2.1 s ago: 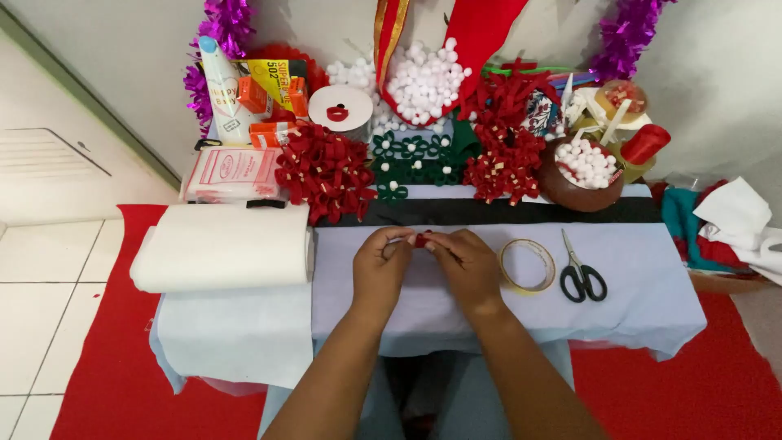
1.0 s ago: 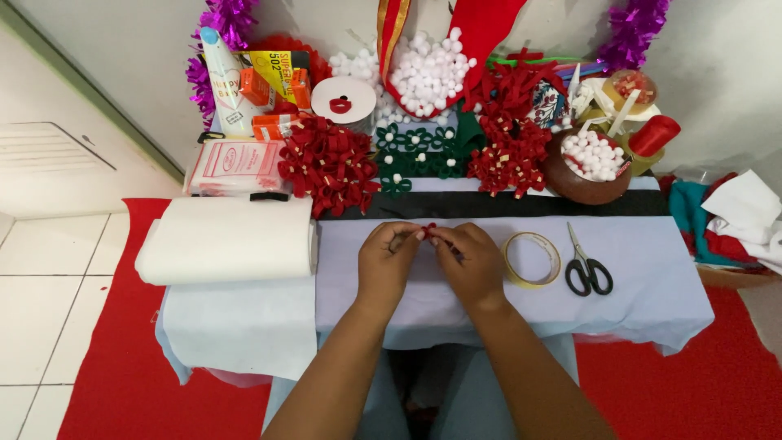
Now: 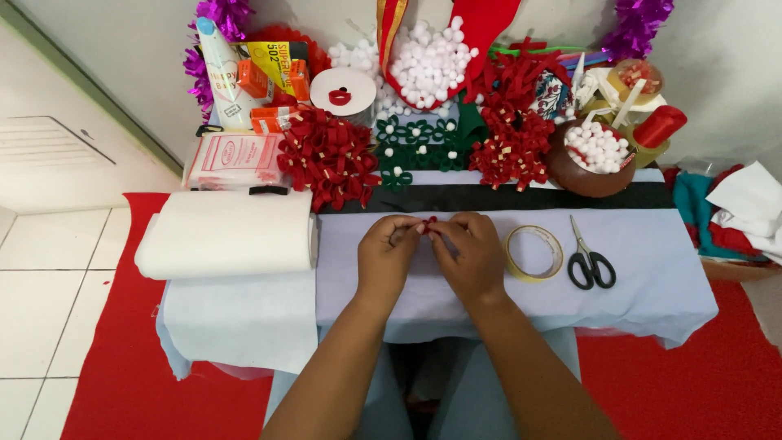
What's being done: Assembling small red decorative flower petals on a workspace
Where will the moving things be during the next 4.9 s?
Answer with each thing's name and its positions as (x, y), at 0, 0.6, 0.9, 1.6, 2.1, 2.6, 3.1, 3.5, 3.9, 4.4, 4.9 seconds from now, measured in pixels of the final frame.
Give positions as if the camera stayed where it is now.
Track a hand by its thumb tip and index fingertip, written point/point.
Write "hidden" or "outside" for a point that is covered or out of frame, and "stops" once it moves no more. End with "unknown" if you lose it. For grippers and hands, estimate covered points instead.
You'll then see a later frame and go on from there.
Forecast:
left hand: (420, 226)/(422, 221) (421, 229)/(422, 224) (413, 225)/(415, 221) (434, 237)/(434, 229) (430, 231)/(431, 226) (422, 237)/(426, 233) stops
right hand: (432, 230)/(434, 225) (438, 229)/(438, 228) (451, 227)/(449, 225) (448, 228)/(445, 224) (446, 232)/(444, 226) (458, 225)/(452, 220) (459, 225)/(453, 221) (457, 226)/(451, 222) (451, 238)/(449, 225) (439, 237)/(440, 236) (439, 235)/(441, 236)

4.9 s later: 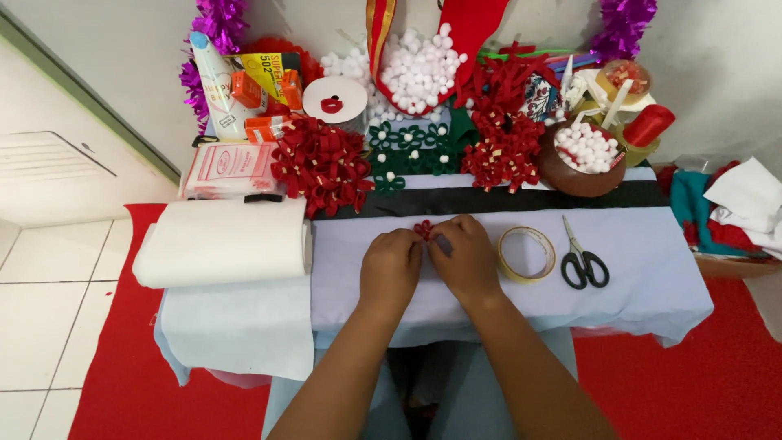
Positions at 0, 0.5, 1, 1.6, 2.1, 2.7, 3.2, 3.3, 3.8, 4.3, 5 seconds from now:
left hand: (414, 244)/(420, 241) (414, 244)/(422, 238) (411, 241)/(416, 240) (413, 243)/(420, 240) (416, 244)/(421, 241) (415, 243)/(421, 238) (415, 241)/(424, 240) (415, 242)/(423, 241) (409, 239)/(412, 228) (412, 240)/(413, 224) (408, 242)/(414, 212)
right hand: (431, 237)/(433, 238) (432, 239)/(432, 237) (450, 236)/(444, 217) (431, 242)/(432, 235) (430, 239)/(429, 235) (430, 241)/(430, 234) stops

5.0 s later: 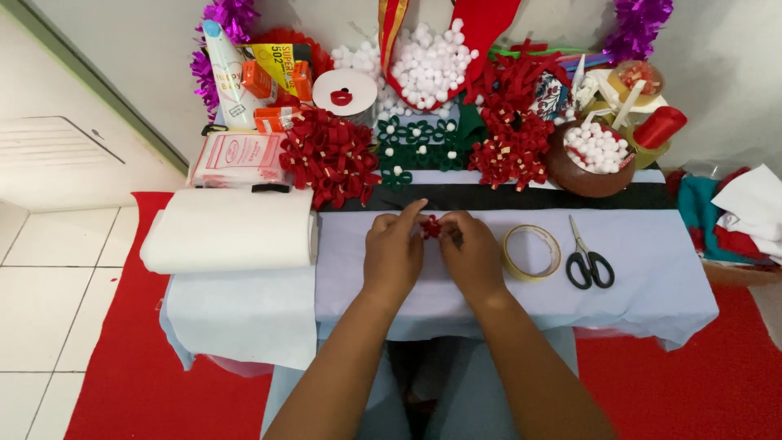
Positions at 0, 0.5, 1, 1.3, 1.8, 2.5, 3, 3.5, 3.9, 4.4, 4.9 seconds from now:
left hand: (415, 237)/(421, 206) (418, 236)/(422, 206) (417, 236)/(422, 207) (416, 234)/(422, 205) (419, 240)/(417, 207) (418, 240)/(417, 207) (420, 240)/(418, 208) (418, 241)/(419, 206) (414, 234)/(427, 219) (416, 237)/(432, 221) (418, 237)/(434, 217)
right hand: (442, 234)/(439, 224) (443, 225)/(437, 221) (441, 228)/(436, 224) (441, 224)/(433, 218) (451, 238)/(445, 211) (443, 242)/(441, 210) (442, 241)/(442, 211) (450, 239)/(450, 208) (439, 228)/(438, 218) (437, 228)/(438, 222) (439, 227)/(442, 227)

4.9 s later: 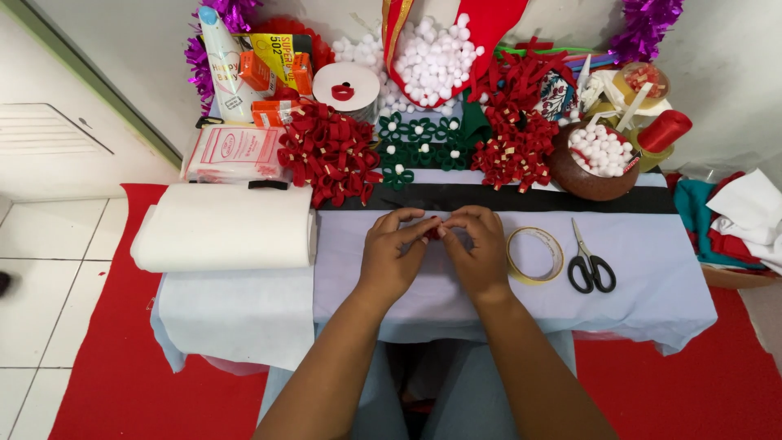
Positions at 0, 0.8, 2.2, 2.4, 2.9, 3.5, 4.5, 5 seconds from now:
small white pom-pom: hidden hidden hidden hidden hidden (442, 206) (426, 233) (429, 232)
left hand: (420, 238)/(437, 218) (414, 229)/(421, 204) (414, 234)/(415, 207) (413, 233)/(415, 207) (412, 233)/(414, 207) (401, 224)/(406, 203) (408, 236)/(421, 225) (412, 236)/(426, 224)
right hand: (442, 228)/(445, 228) (445, 230)/(440, 218) (469, 82)/(475, 77) (472, 83)/(476, 77) (480, 72)/(491, 72) (444, 210)/(446, 202) (427, 235)/(429, 231) (428, 233)/(431, 230)

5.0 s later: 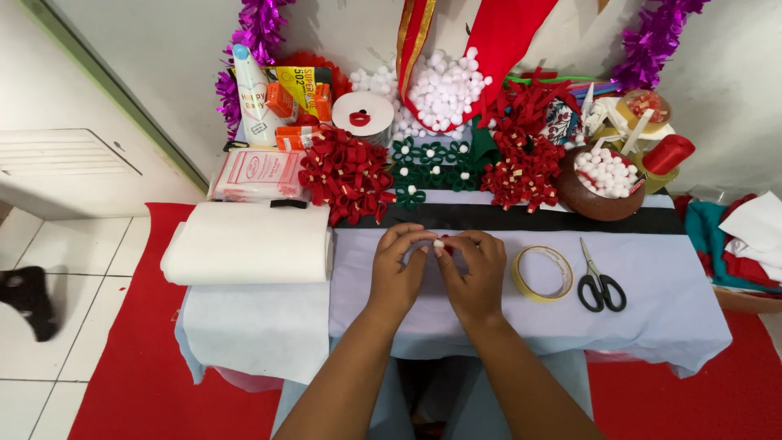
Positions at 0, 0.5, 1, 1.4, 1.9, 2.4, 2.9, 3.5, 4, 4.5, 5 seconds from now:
left hand: (422, 248)/(435, 237) (425, 250)/(440, 236) (427, 250)/(442, 237) (429, 250)/(444, 237) (425, 249)/(440, 235) (426, 249)/(439, 234) (434, 246)/(440, 236) (429, 248)/(440, 235) (432, 249)/(441, 235) (440, 252)/(446, 235) (433, 249)/(445, 234)
right hand: (438, 245)/(440, 242) (439, 244)/(444, 243) (440, 244)/(447, 246) (440, 243)/(447, 245) (440, 247)/(447, 244) (440, 249)/(450, 238) (443, 250)/(448, 241) (442, 249)/(447, 242) (443, 248)/(450, 239) (445, 247)/(457, 236) (448, 248)/(457, 234)

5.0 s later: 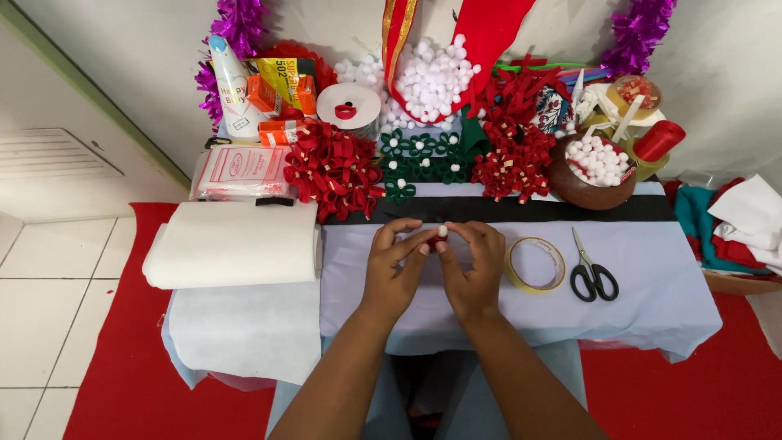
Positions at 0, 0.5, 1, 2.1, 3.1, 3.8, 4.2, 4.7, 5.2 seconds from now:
right hand: (438, 242)/(447, 228) (440, 241)/(447, 236) (444, 238)/(449, 236) (437, 238)/(448, 240) (435, 242)/(442, 244) (431, 245)/(437, 236) stops

